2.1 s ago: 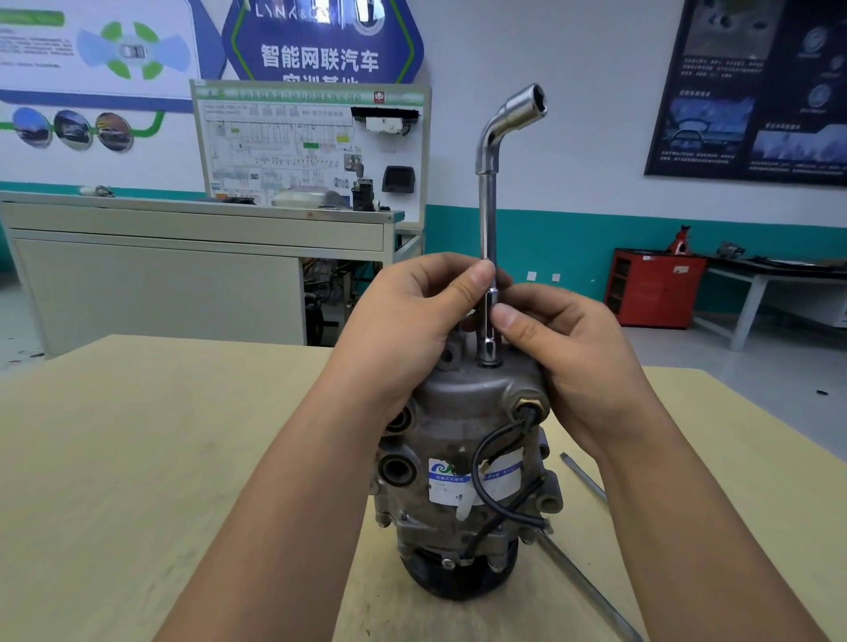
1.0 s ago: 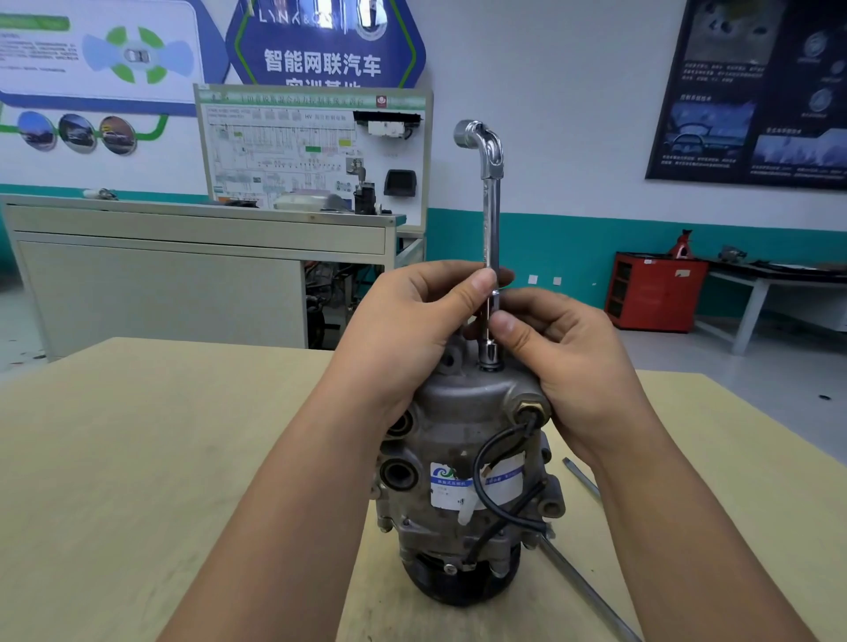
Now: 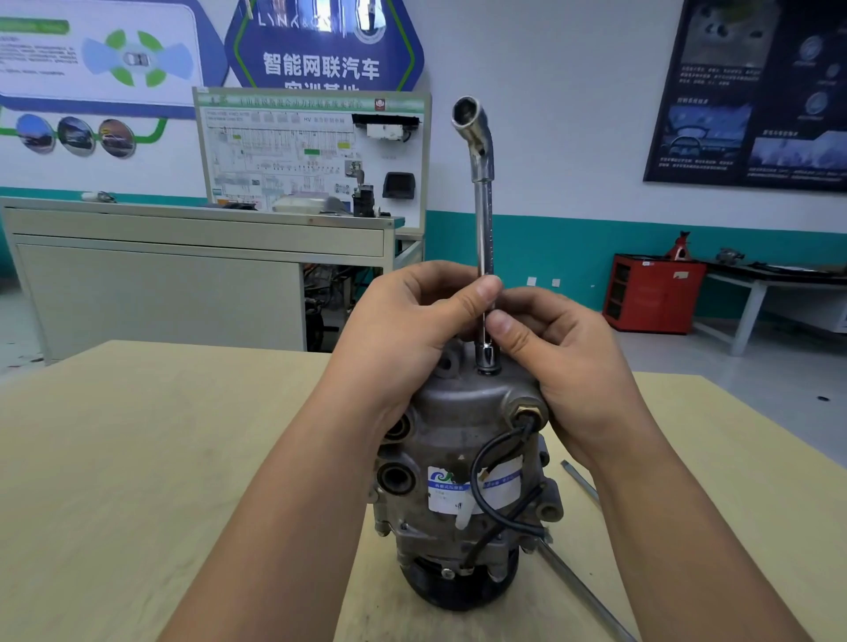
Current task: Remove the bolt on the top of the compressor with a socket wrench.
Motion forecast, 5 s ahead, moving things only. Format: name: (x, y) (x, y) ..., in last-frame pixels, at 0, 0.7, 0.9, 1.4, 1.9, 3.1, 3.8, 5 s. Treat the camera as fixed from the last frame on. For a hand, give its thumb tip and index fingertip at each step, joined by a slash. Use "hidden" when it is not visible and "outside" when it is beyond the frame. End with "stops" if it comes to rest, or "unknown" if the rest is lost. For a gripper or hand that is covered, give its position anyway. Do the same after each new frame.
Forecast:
left hand: (503, 288)/(501, 291) (495, 279)/(507, 292) (502, 284)/(505, 294) (501, 285)/(508, 293) (494, 285)/(504, 290) (491, 281)/(515, 293) (490, 278)/(508, 291) (484, 283)/(503, 286)
right hand: (489, 321)/(473, 301) (489, 324)/(468, 302) (484, 328)/(470, 302) (482, 325)/(468, 298) (488, 321)/(464, 302) (482, 322)/(456, 311) (476, 325)/(456, 306) (472, 321)/(471, 303)

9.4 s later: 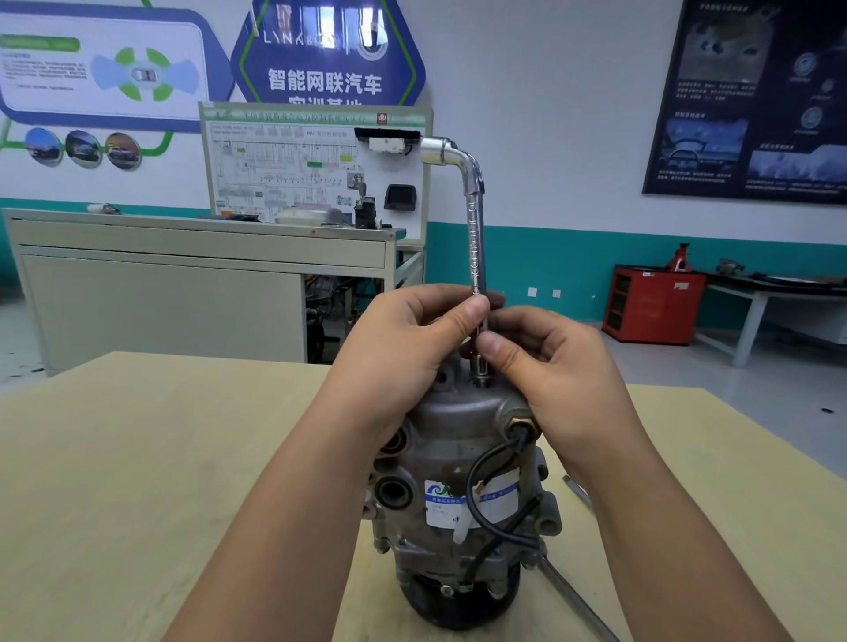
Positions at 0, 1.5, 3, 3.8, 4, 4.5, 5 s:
left hand: (482, 303)/(509, 305) (473, 299)/(505, 305) (473, 303)/(508, 304) (495, 307)/(483, 317) (509, 316)/(490, 312) (476, 308)/(509, 305) (491, 309)/(501, 309)
right hand: (465, 333)/(463, 317) (471, 338)/(462, 320) (471, 338)/(461, 322) (456, 353)/(454, 324) (460, 349)/(455, 320) (468, 341)/(457, 323) (466, 332)/(453, 320)

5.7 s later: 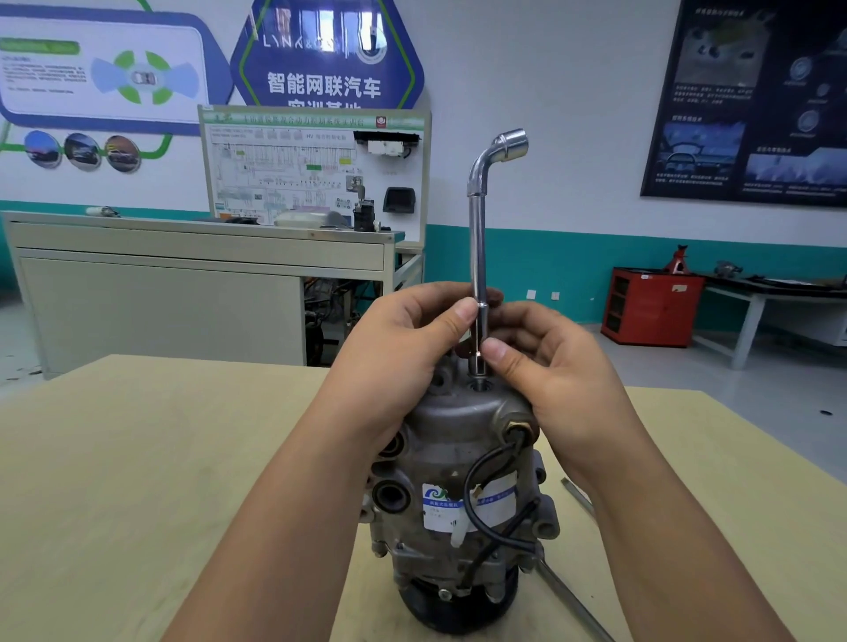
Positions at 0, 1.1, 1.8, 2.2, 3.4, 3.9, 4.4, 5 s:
L-shaped chrome socket wrench: (479, 244) (479, 245) (480, 244) (536, 226) (551, 233) (463, 240) (492, 241) (477, 242)
left hand: (471, 307)/(501, 298) (488, 309)/(494, 302) (495, 315)/(492, 293) (495, 346)/(512, 310) (495, 368)/(482, 329) (497, 369)/(484, 321) (489, 299)/(501, 295) (479, 296)/(506, 299)
right hand: (471, 343)/(467, 319) (471, 347)/(465, 319) (464, 349)/(460, 319) (502, 332)/(482, 306) (501, 323)/(482, 306) (463, 330)/(455, 312) (469, 332)/(465, 318) (472, 335)/(459, 323)

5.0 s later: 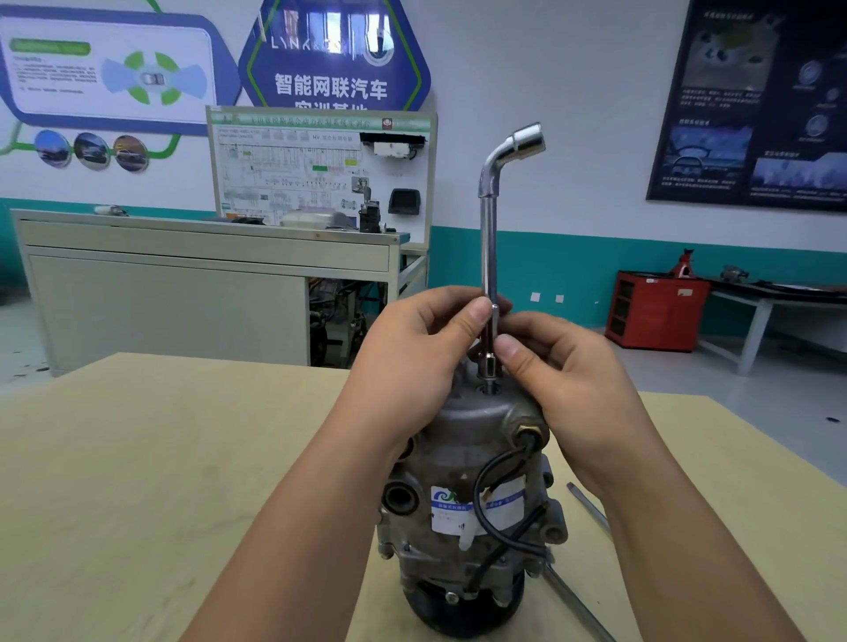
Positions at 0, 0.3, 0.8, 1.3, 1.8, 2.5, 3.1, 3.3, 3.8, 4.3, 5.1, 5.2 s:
L-shaped chrome socket wrench: (488, 245) (485, 249) (486, 243) (502, 250) (575, 243) (553, 249) (589, 230) (578, 226) (564, 229) (564, 233) (565, 263) (564, 263)
grey metal compressor: (466, 491) (466, 491) (466, 491) (466, 491) (466, 491) (466, 491) (466, 491) (466, 491) (466, 491) (478, 487) (497, 487) (496, 487)
steel hex bolt: (490, 385) (490, 385) (489, 388) (489, 385) (491, 384) (324, 333) (271, 545) (270, 544) hidden hidden hidden hidden
steel hex bolt: hidden hidden hidden hidden hidden (500, 358) (500, 358) (500, 358) (500, 358) (500, 358) (538, 380) (537, 380)
left hand: (489, 299)/(517, 302) (496, 302)/(506, 303) (487, 299)/(508, 305) (492, 305)/(502, 308) (500, 361)/(503, 363) (328, 316)/(322, 324) (293, 502)/(270, 521) (298, 503)/(267, 521) (379, 283)/(408, 288) (463, 293)/(494, 310) (494, 309)/(520, 321) (493, 310)/(518, 322)
right hand: (482, 337)/(470, 326) (478, 345)/(468, 325) (467, 351)/(463, 326) (478, 349)/(469, 323) (521, 328)/(498, 307) (495, 322)/(492, 295) (527, 301)/(528, 274) (519, 298)/(515, 270) (499, 316)/(503, 268) (506, 314)/(514, 276) (521, 322)/(534, 319) (520, 324)/(533, 323)

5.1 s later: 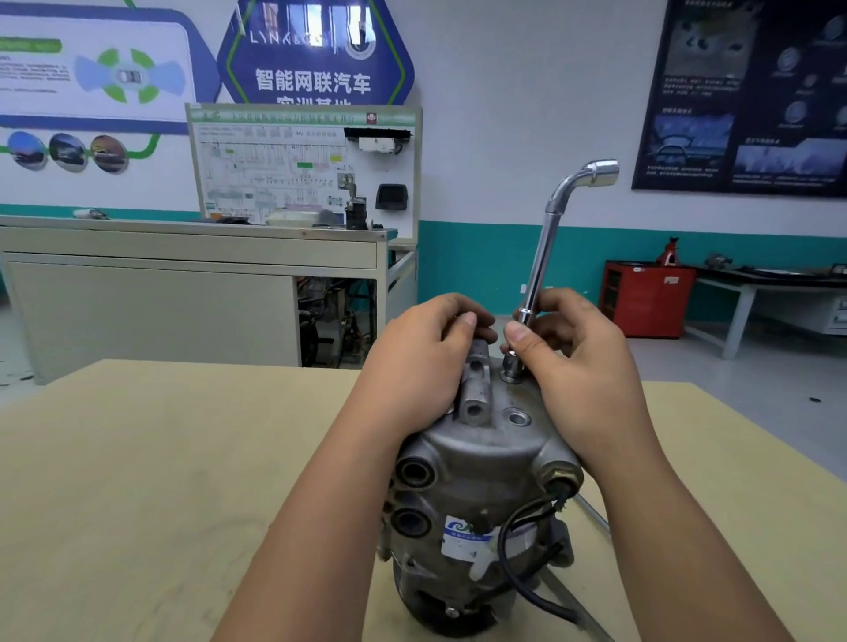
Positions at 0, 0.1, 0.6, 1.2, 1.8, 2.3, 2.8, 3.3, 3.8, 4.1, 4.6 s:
left hand: (473, 307)/(498, 318) (472, 308)/(497, 319) (507, 249)/(495, 323) (526, 285)/(550, 281) (539, 299)/(531, 299) (524, 301)/(544, 307) (540, 304)/(528, 305) (537, 309)/(524, 305) (526, 306)/(546, 311) (525, 306)/(541, 314) (525, 307)/(542, 302)
right hand: (499, 320)/(511, 317) (499, 322)/(510, 321) (491, 331)/(499, 326) (507, 324)/(503, 310) (505, 334)/(514, 328) (519, 335)/(490, 329) (510, 337)/(498, 334) (518, 340)/(499, 330) (519, 337)/(497, 318) (520, 337)/(495, 327) (510, 342)/(500, 329)

